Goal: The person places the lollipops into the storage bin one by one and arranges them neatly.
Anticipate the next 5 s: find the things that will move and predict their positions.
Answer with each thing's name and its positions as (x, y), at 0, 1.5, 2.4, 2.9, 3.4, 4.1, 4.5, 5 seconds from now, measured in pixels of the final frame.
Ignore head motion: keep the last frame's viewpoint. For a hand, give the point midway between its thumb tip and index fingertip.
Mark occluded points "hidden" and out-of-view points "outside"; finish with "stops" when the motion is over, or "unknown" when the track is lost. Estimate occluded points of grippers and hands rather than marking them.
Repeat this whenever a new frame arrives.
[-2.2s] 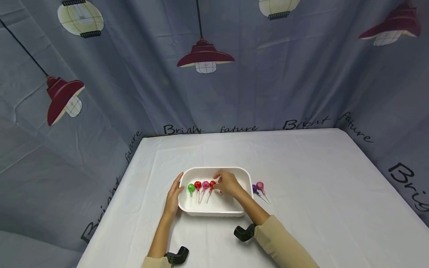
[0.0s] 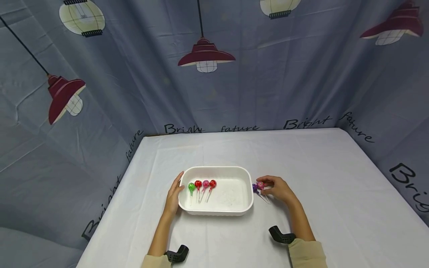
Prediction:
pink lollipop: (261, 186) (250, 170) (221, 180) (222, 183) (221, 185) stops
right hand: (264, 187) (253, 170) (225, 181) (226, 184) (225, 186) (225, 184) (227, 183) (246, 170)

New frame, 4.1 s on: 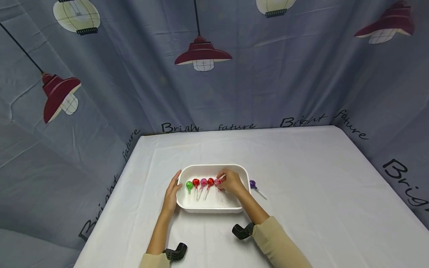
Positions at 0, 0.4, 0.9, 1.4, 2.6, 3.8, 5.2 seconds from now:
purple lollipop: (253, 185) (253, 185) (253, 185) (253, 185) (253, 185) (257, 179) (240, 174)
right hand: (223, 183) (225, 181) (243, 168) (259, 168) (257, 185) (263, 178) (244, 174)

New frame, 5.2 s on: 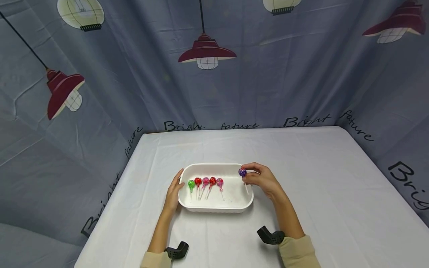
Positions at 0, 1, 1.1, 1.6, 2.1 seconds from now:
purple lollipop: (243, 174) (226, 177) (226, 178) (227, 182) (228, 184)
right hand: (247, 174) (231, 176) (231, 177) (232, 181) (233, 184)

